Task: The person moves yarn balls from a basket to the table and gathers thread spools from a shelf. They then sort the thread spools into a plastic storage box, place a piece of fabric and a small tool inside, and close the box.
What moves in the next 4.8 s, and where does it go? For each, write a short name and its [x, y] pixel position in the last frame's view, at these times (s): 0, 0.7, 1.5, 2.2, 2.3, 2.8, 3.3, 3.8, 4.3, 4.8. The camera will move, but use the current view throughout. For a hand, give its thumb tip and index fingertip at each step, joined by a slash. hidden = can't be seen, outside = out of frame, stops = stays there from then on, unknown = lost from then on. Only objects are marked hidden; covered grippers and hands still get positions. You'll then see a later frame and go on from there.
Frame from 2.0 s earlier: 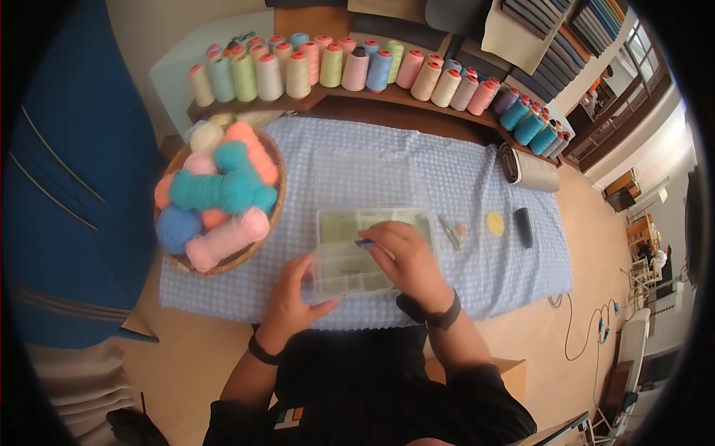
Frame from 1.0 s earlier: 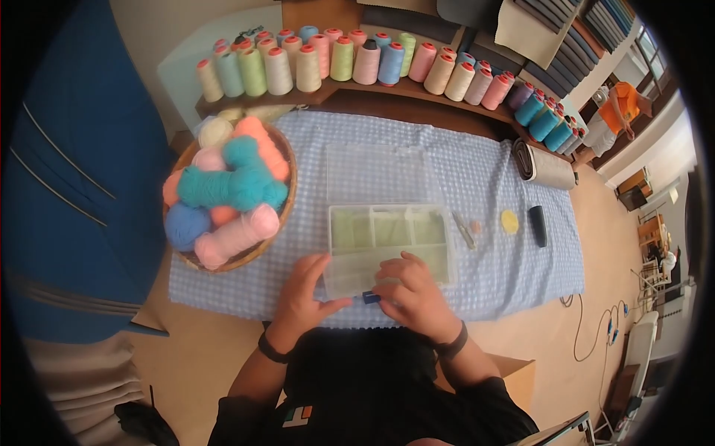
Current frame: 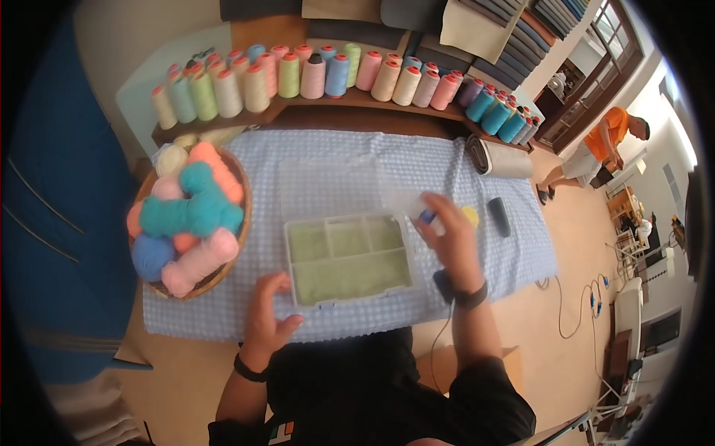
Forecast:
small clear plastic case with blue latch: [413, 207] [438, 187] stops
clear plastic divider tray: [349, 258] [349, 258] [349, 258] [347, 255] [347, 254] [345, 227] [472, 234] [472, 249] [465, 242] [471, 243]
left hand: [307, 317]/[282, 274] [307, 311]/[290, 280] [303, 305]/[296, 289] [300, 305]/[290, 284] [300, 304]/[290, 284] [301, 306]/[286, 280] [302, 305]/[291, 280] [302, 305]/[295, 284] [304, 306]/[298, 287] [305, 305]/[300, 287]
right hand: [417, 226]/[424, 198] [441, 203]/[447, 187] [385, 259]/[385, 249] [391, 251]/[389, 250] [392, 250]/[390, 249] [412, 238]/[413, 235] [497, 253]/[498, 252] [496, 263]/[497, 262] [496, 254]/[495, 247] [441, 259]/[445, 232]

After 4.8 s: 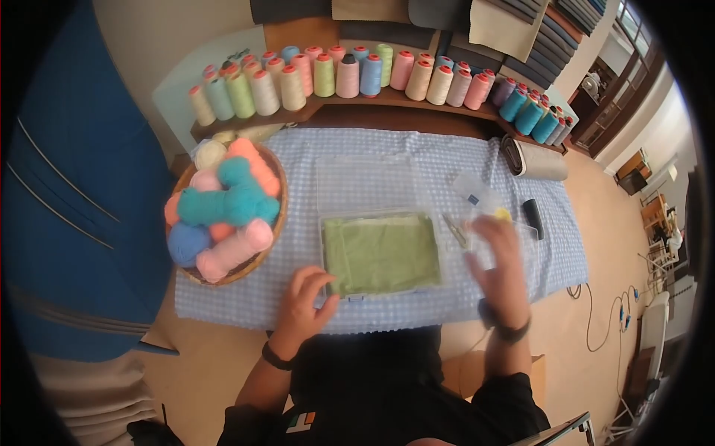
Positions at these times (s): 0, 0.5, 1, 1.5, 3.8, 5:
green fabric piece: [381, 254] [381, 254] [379, 246] [385, 245] [477, 160] [477, 160]
right hand: [469, 257]/[474, 229] [383, 276]/[379, 258] [347, 285]/[338, 270] [353, 282]/[344, 273] [445, 208]/[447, 199] [407, 248]/[403, 235]

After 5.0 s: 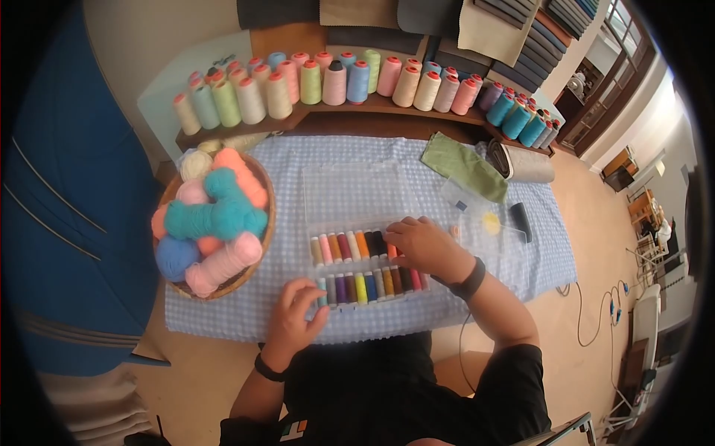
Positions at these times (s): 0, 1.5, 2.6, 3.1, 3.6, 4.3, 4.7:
coral thread spool: [391, 248] [440, 212] [433, 207] stops
navy thread spool: [380, 242] [380, 242] [380, 242] [381, 245] [388, 248] [442, 209] [442, 209]
right hand: [396, 257]/[392, 244] [447, 222]/[436, 203] [423, 220]/[417, 203] [394, 259]/[386, 241] [394, 259]/[395, 238] [446, 218]/[449, 203] [413, 230]/[421, 222]

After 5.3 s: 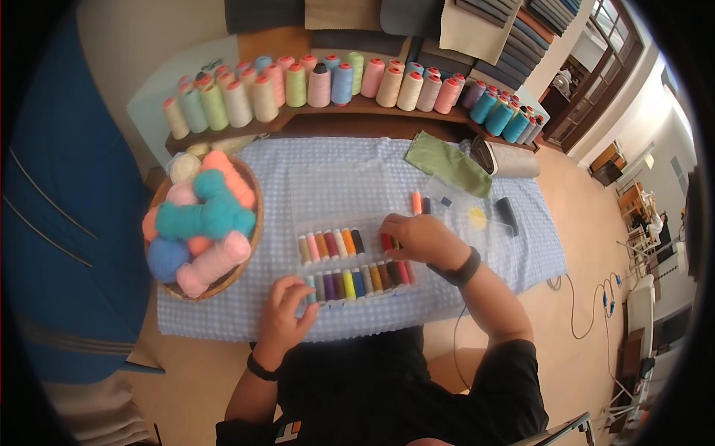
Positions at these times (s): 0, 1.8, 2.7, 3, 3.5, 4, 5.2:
red thread spool: [387, 241] [410, 204] stops
olive green thread spool: [395, 243] [393, 242] [404, 203] stops
dark green thread spool: [401, 238] [401, 238] [401, 238] [401, 238] [399, 241] [436, 195] [436, 209]
right hand: [392, 250]/[391, 235] [402, 253]/[390, 233] [412, 219]/[403, 199] [416, 208]/[409, 190] [406, 246]/[402, 239] [436, 211]/[432, 189] [372, 256]/[362, 235]

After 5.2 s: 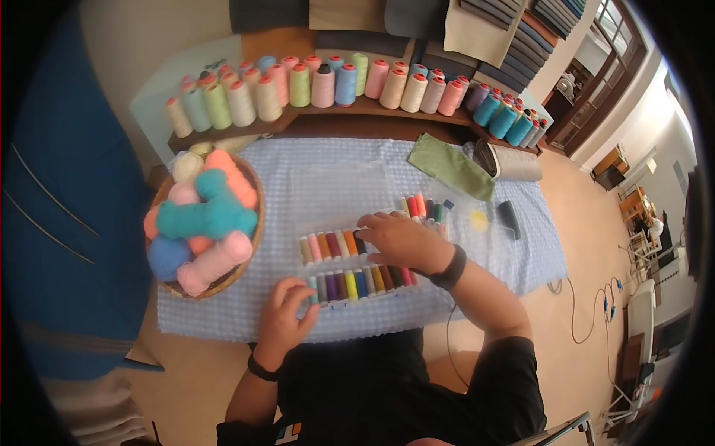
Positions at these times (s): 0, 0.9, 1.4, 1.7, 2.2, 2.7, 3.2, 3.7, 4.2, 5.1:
black thread spool: [360, 242] [434, 164] [408, 177] stops
right hand: [373, 257]/[364, 236] [429, 179]/[431, 157] [412, 186]/[402, 173] [411, 187]/[397, 176] [377, 228]/[370, 208] [362, 256]/[353, 236] [362, 255]/[365, 250] [363, 254]/[363, 253] [422, 173]/[418, 170] [405, 184]/[405, 182]

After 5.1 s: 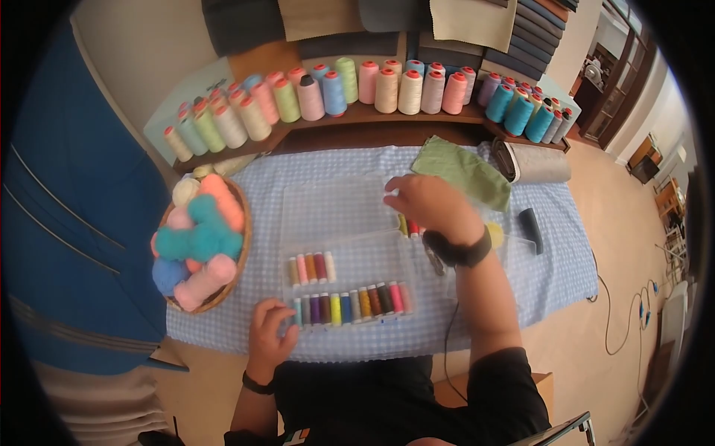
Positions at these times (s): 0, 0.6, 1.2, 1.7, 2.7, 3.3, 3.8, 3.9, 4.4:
white thread spool: [330, 265] [331, 266] hidden hidden [427, 193] stops
right hand: [391, 200]/[394, 197] [343, 272]/[346, 269] [355, 262]/[354, 258] [429, 185]/[419, 182] [353, 239]/[351, 234] [341, 283]/[315, 276] [339, 286]/[333, 280] stops

